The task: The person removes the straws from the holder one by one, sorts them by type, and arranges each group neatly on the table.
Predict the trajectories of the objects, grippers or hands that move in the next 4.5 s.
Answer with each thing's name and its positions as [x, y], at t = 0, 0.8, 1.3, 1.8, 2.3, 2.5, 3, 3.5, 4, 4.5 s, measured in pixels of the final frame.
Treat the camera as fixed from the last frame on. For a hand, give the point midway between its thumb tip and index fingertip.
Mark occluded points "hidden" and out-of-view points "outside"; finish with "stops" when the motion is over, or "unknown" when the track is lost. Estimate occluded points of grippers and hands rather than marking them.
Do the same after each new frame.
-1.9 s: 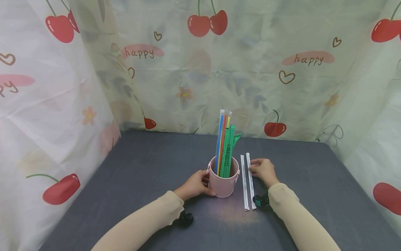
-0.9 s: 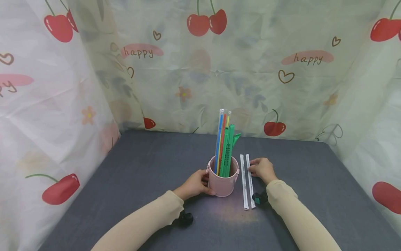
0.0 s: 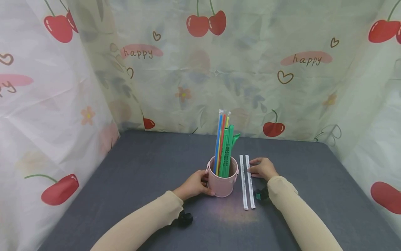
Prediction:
right hand: [247, 166] [248, 165] [248, 165] [250, 161] [246, 152] [242, 149] [236, 145] [232, 143] stops

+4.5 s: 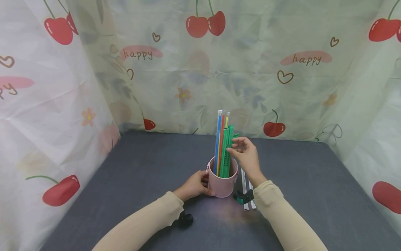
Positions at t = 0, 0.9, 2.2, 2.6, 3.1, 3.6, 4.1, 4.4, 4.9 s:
green paper-wrapped straw: [228, 156] [227, 156] [227, 156] [228, 156] [228, 156] [229, 157] [230, 157] [232, 155] [238, 150]
right hand: [229, 144] [227, 145] [228, 142] [227, 142] [228, 143] [229, 143] [231, 143] [233, 141] [240, 135]

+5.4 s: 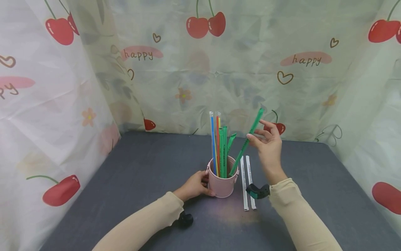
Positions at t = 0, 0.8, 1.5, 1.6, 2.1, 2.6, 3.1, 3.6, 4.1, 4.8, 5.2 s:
green paper-wrapped straw: [246, 143] [266, 133] [272, 141] [273, 143] [270, 154] [264, 167] [261, 174] [259, 179] [258, 181] stops
right hand: [252, 127] [274, 118] [279, 123] [278, 124] [271, 134] [265, 144] [260, 152] [255, 158] [254, 162] stops

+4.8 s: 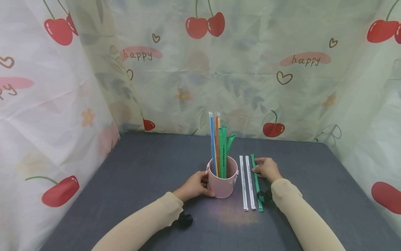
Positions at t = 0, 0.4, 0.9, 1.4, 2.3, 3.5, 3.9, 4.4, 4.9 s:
right hand: [253, 164] [253, 164] [253, 164] [254, 164] [254, 164] [242, 147] [234, 144] [229, 145] [228, 146]

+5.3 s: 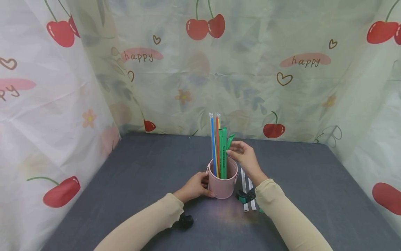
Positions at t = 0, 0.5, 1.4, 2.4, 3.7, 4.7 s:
green wrapped straw with bent tip: [228, 149] [227, 156] [232, 154] [241, 146] [258, 140] [265, 162]
right hand: [228, 147] [231, 145] [238, 137] [247, 129] [267, 120] [265, 139]

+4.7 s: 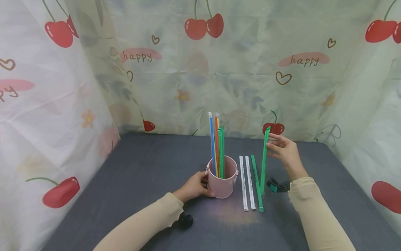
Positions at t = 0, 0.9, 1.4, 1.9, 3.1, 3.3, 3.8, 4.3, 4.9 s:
green wrapped straw with bent tip: [264, 161] [265, 177] [264, 181] stops
right hand: [264, 138] [262, 155] [260, 160] [259, 163] stops

